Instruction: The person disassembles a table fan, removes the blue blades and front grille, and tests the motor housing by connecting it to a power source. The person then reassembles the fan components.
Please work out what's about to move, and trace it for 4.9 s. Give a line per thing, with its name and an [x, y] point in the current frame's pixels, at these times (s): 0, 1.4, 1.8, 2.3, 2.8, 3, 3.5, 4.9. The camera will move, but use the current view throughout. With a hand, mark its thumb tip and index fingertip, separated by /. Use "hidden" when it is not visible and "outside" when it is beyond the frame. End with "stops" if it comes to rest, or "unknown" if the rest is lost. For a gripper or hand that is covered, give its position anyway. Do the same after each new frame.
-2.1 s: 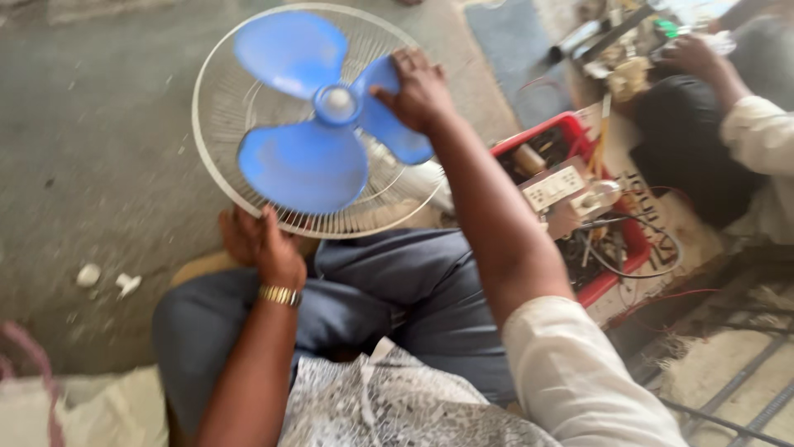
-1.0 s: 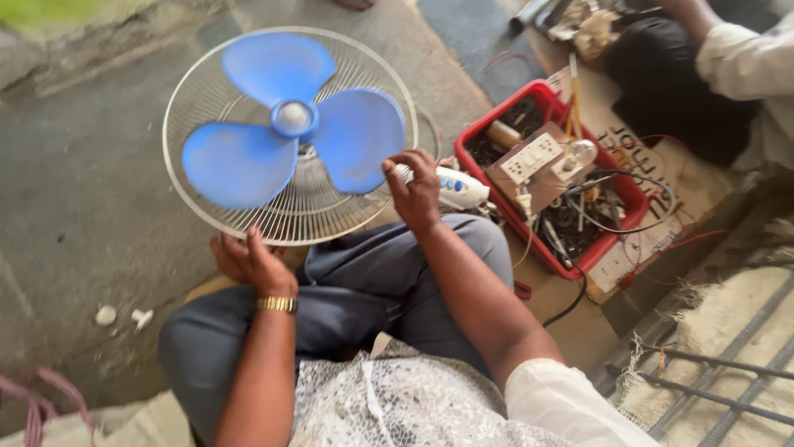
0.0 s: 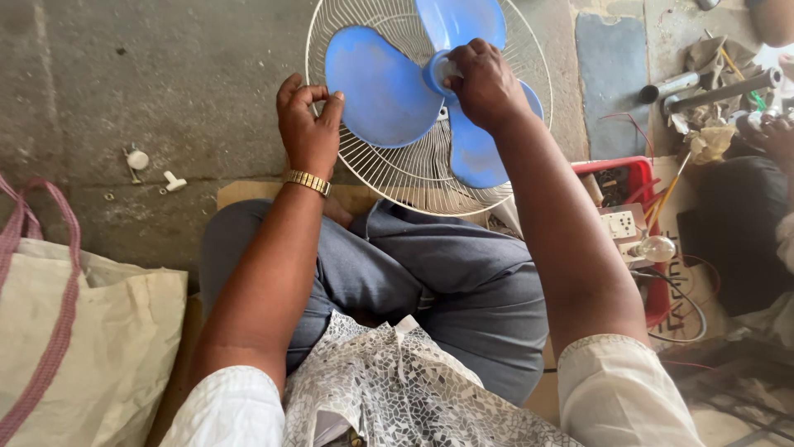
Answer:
left hand: [340, 92]/[330, 93] [363, 112]/[352, 116] [362, 113]/[352, 114] [361, 111]/[349, 114] [357, 114]/[346, 116] [357, 114]/[346, 116] [359, 121]/[347, 121] [345, 129]/[332, 126]
right hand: [448, 81]/[452, 61] [490, 71]/[492, 24] [505, 59]/[500, 27] [502, 69]/[494, 35] [501, 70]/[500, 56] [487, 61]/[503, 51] [448, 59]/[483, 63] [459, 48]/[475, 49]

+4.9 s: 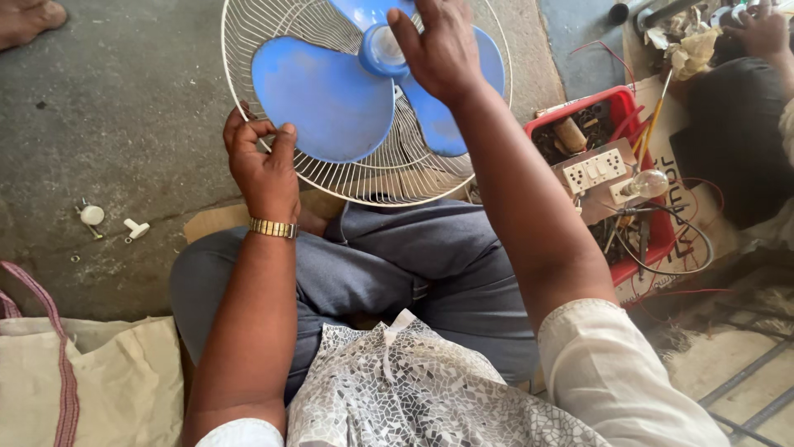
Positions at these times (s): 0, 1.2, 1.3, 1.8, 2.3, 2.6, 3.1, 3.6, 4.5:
white table fan with wire grille: [382, 89] [396, 117] [399, 117] [400, 115] [394, 105] [385, 105] [381, 108] [368, 94] [363, 106]
blue three-blade fan propeller: [387, 51] [413, 88] [417, 88] [420, 87] [403, 95] [395, 94] [378, 87] [388, 70] [338, 67]
translucent white blade cap: [390, 46] [423, 82] [425, 84] [426, 86] [475, 101] [470, 109] hidden hidden hidden
left hand: [293, 129]/[278, 130] [325, 161]/[309, 161] [330, 163]/[312, 162] [329, 162]/[314, 161] [298, 169]/[287, 169] [288, 164]/[278, 168] [344, 121]/[319, 92] [408, 73]/[354, 32] [341, 57]/[309, 51]
right hand: [387, 15]/[407, 11] [419, 61]/[448, 75] [436, 53]/[459, 75] [446, 91]/[465, 56] [484, 84]/[487, 77] [458, 93]/[465, 93] [477, 119]/[495, 113] [463, 126]/[471, 127] [443, 115]/[457, 109]

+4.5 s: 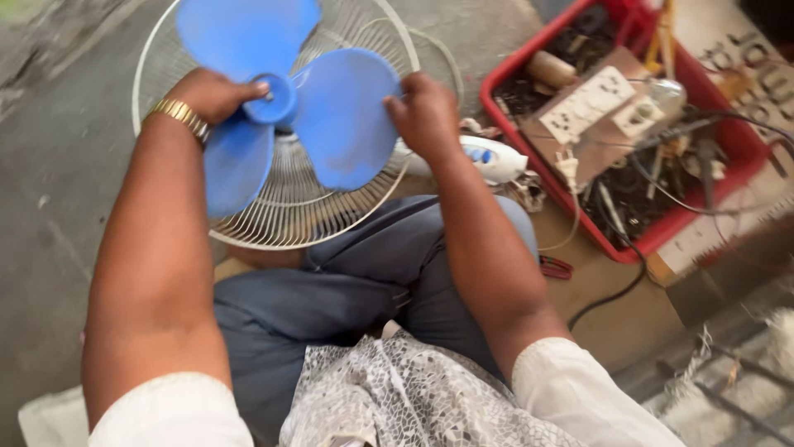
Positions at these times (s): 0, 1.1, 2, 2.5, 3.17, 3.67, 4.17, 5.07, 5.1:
white table fan with wire grille: [283, 132] [264, 143] stops
blue three-blade fan propeller: [269, 99] [291, 102] [316, 108] [322, 127] [307, 119] [202, 137] [26, 342] [125, 317] [125, 317]
left hand: [271, 88]/[255, 92] [292, 95]/[270, 110] [299, 84]/[296, 109] [316, 115]/[307, 132] [292, 121]/[277, 144] [202, 143]/[191, 126] [24, 342]/[11, 338] [128, 355]/[137, 321] [135, 365]/[149, 317]
right hand: [388, 100]/[403, 87] [279, 98]/[304, 72] [302, 109]/[338, 97] [331, 124]/[343, 108] [313, 114]/[322, 91] [320, 89]/[323, 57] [423, 129]/[422, 120] [343, 225]/[340, 211] [319, 248]/[314, 231]

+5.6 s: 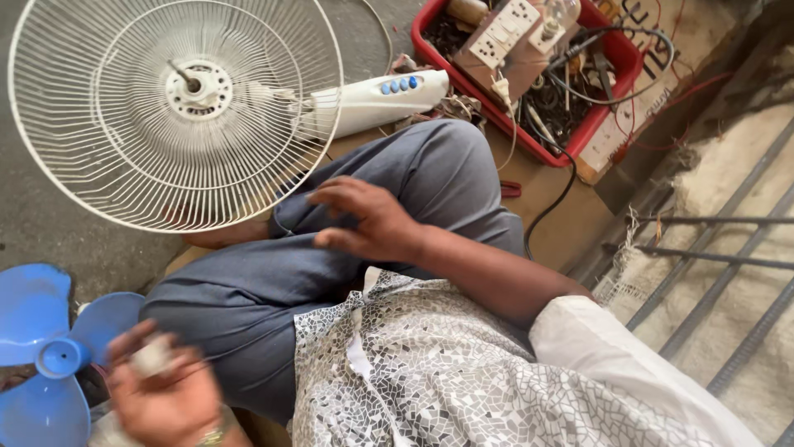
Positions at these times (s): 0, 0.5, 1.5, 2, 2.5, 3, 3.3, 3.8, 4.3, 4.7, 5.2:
white table fan with wire grille: [198, 92] [198, 92] [199, 95] [213, 93] [234, 106] [241, 102] [251, 94] [259, 92] [260, 93] stops
translucent white blade cap: [153, 358] hidden hidden [138, 385] stops
small oil bottle with red cap: [466, 9] outside outside outside [240, 12] [227, 20] [208, 29] [207, 38] [209, 40] [217, 35] [214, 33]
left hand: [119, 373]/[125, 350] [108, 389]/[86, 394] [119, 210]/[100, 204] [171, 213]/[106, 184] [182, 222]/[112, 184] [178, 200]/[157, 181] [182, 187]/[188, 179] [183, 186]/[198, 185] [196, 191]/[204, 194] stops
right hand: [315, 247]/[307, 197] [465, 44]/[465, 25] outside unknown

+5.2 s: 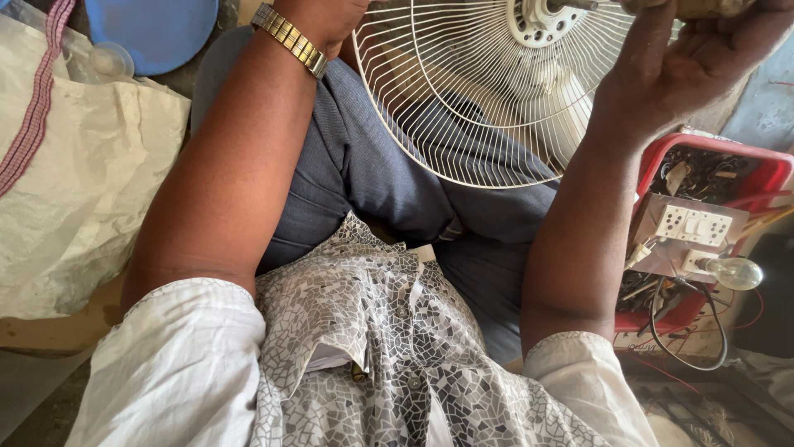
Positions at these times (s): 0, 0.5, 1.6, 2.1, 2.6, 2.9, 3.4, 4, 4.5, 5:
white table fan with wire grille: [543, 17] [546, 18] [549, 16] [541, 16] [532, 17] [519, 4] outside outside outside outside
small oil bottle with red cap: [692, 6] [695, 8] hidden hidden hidden [758, 82] [667, 321] [527, 305] [528, 294] hidden
right hand: outside [664, 2]/outside outside outside [725, 15]/[716, 11] [774, 102]/[749, 76] [636, 314]/[669, 315] [524, 283]/[537, 304] [592, 332]/[612, 349] [553, 15]/outside

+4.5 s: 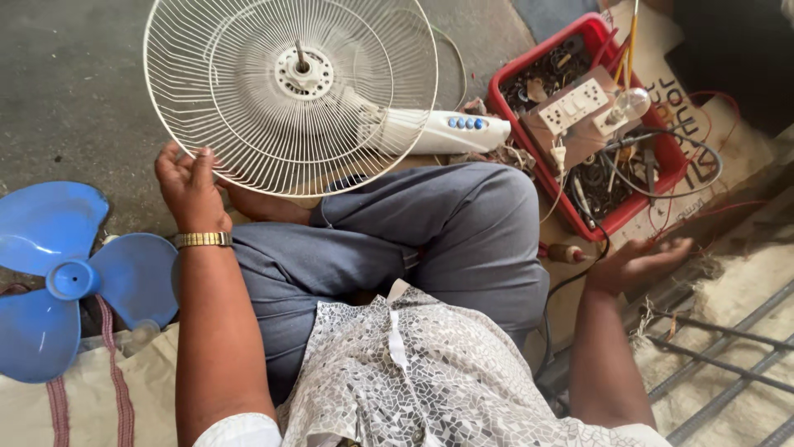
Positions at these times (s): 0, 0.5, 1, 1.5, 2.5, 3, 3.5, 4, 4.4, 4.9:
white table fan with wire grille: [304, 75] [314, 67] stops
left hand: [205, 152]/[179, 140] [231, 145]/[224, 128] [240, 143]/[234, 130] [238, 141]/[235, 127] [242, 141]/[231, 127] stops
right hand: [641, 235]/[680, 233] [363, 84]/[372, 38] [315, 85]/[345, 57] [353, 76]/[344, 14] [349, 71]/[329, 47] [354, 62]/[344, 15] [365, 56]/[340, 6] [353, 64]/[349, 12] [345, 68]/[349, 14] [365, 60]/[348, 12]

